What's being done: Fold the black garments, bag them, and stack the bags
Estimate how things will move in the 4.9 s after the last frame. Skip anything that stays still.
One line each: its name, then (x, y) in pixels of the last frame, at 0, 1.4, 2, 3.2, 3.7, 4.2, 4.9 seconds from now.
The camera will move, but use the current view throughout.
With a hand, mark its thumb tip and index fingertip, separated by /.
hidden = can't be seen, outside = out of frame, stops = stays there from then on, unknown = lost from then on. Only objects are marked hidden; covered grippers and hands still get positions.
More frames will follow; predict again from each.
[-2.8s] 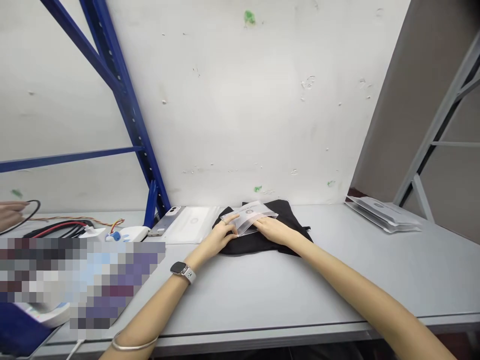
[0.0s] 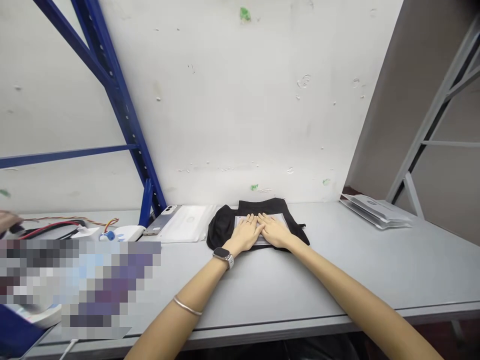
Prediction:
frosted plastic bag with logo: (261, 228) (322, 214) stops
left hand: (263, 226)/(259, 218) (247, 224)/(245, 215) (220, 246)/(226, 244) (210, 204)/(208, 193) (213, 233)/(224, 216) (201, 224)/(211, 226) (206, 223)/(205, 218)
right hand: (260, 227)/(257, 218) (330, 209)/(334, 209) (292, 248)/(289, 238) (300, 195)/(295, 186) (253, 234)/(250, 221) (254, 236)/(250, 224) (231, 233)/(230, 222)

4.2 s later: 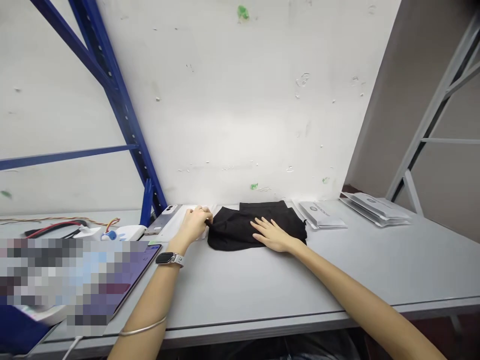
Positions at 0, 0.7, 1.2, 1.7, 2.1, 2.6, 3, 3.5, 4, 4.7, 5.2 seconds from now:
black garment: (255, 225) (256, 225) (258, 223) (257, 221) (257, 221) (264, 220) (265, 221) (264, 221) (259, 221) stops
frosted plastic bag with logo: (181, 222) (181, 222) (181, 222) (181, 222) (181, 222) (181, 222) (181, 222) (181, 222) (185, 221) (210, 218) (221, 223)
left hand: (201, 223)/(211, 225) (207, 222)/(205, 217) (234, 197)/(236, 190) (247, 208)/(244, 207) (242, 225)/(240, 210) (245, 205)/(248, 188) (268, 210)/(266, 207) (268, 221)/(265, 212) (208, 220)/(202, 220) (223, 214)/(226, 218) (235, 221)/(238, 227)
right hand: (254, 235)/(250, 222) (231, 232)/(230, 221) (263, 206)/(265, 199) (263, 219)/(263, 205) (262, 225)/(262, 212) (278, 204)/(281, 194) unknown

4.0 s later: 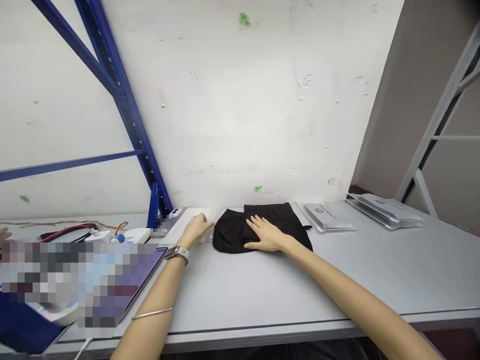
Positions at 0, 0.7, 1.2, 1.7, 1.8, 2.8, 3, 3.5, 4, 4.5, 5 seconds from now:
frosted plastic bag with logo: (191, 224) (215, 221) (226, 226) (228, 225) (227, 226) (237, 219) (236, 218) (240, 220) (260, 217) (264, 216) (260, 221)
left hand: (212, 223)/(207, 223) (228, 217)/(230, 221) (240, 224)/(242, 230) (245, 221)/(245, 227) (243, 220)/(244, 225) (250, 222)/(256, 222) (249, 221)/(255, 221) (252, 224)/(256, 227) (247, 235)/(246, 230) (245, 233)/(247, 238) (236, 234)/(234, 238)
right hand: (244, 245)/(247, 219) (250, 229)/(251, 218) (250, 240)/(247, 223) (246, 228)/(241, 221) (244, 229)/(237, 226) (243, 231)/(238, 232) (241, 227)/(237, 227) (256, 234)/(249, 234) (260, 225)/(254, 217) (251, 235)/(251, 237) (284, 225)/(284, 235)

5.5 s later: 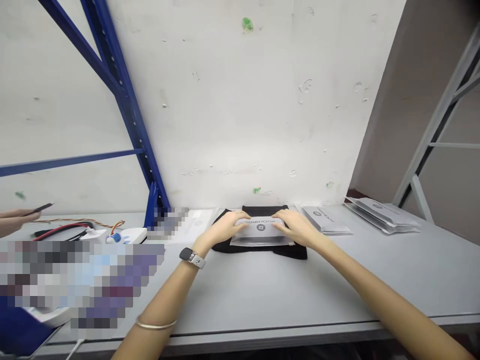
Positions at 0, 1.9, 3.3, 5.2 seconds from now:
frosted plastic bag with logo: (261, 230) (326, 214) stops
black garment: (261, 247) (261, 247) (263, 228) (256, 227)
left hand: (248, 223)/(253, 220) (250, 239)/(250, 225) (222, 211)/(224, 208) unknown
right hand: (274, 223)/(271, 221) (336, 213)/(339, 214) (307, 215)/(302, 213) (268, 222)/(267, 217)

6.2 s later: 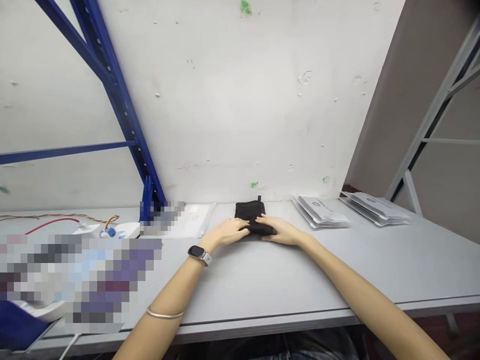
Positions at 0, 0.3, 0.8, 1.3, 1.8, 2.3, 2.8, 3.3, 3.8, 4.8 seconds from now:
black garment: (253, 220) (255, 220) (255, 227) (257, 229) (259, 229) (259, 227) (257, 223) (256, 222) (254, 223) (252, 223)
frosted plastic bag with logo: (191, 220) (191, 220) (191, 220) (191, 220) (194, 220) (207, 222) (225, 223) (226, 223) (222, 223) (228, 217)
left hand: (249, 231)/(255, 227) (249, 230)/(253, 222) (246, 216)/(242, 208) (253, 222)/(254, 215) (218, 216)/(214, 210) (221, 223)/(221, 227) (243, 224)/(246, 229) (245, 221)/(252, 219) (243, 218)/(250, 215) (246, 218)/(253, 210)
right hand: (263, 240)/(254, 221) (267, 224)/(264, 228) (266, 214)/(265, 210) (261, 223)/(254, 215) (258, 242)/(252, 223) (262, 253)/(252, 222) (252, 231)/(249, 217) (249, 238)/(243, 221) (242, 237)/(235, 226) (238, 227)/(231, 224)

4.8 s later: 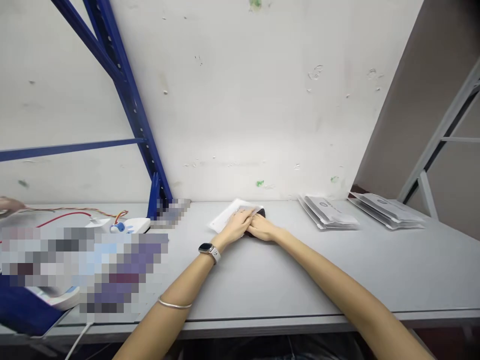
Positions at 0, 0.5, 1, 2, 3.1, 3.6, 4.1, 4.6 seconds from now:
frosted plastic bag with logo: (234, 215) (235, 215) (246, 212) (255, 215) (262, 212) (258, 217) (260, 227) (259, 227)
left hand: (252, 216)/(258, 208) (253, 215)/(256, 216) (252, 220)/(258, 215) (241, 224)/(240, 228) (239, 224)/(238, 228) (231, 226)/(229, 228) (264, 219)/(261, 211) (262, 222)/(256, 212)
right hand: (242, 225)/(236, 222) (252, 235)/(247, 219) unknown

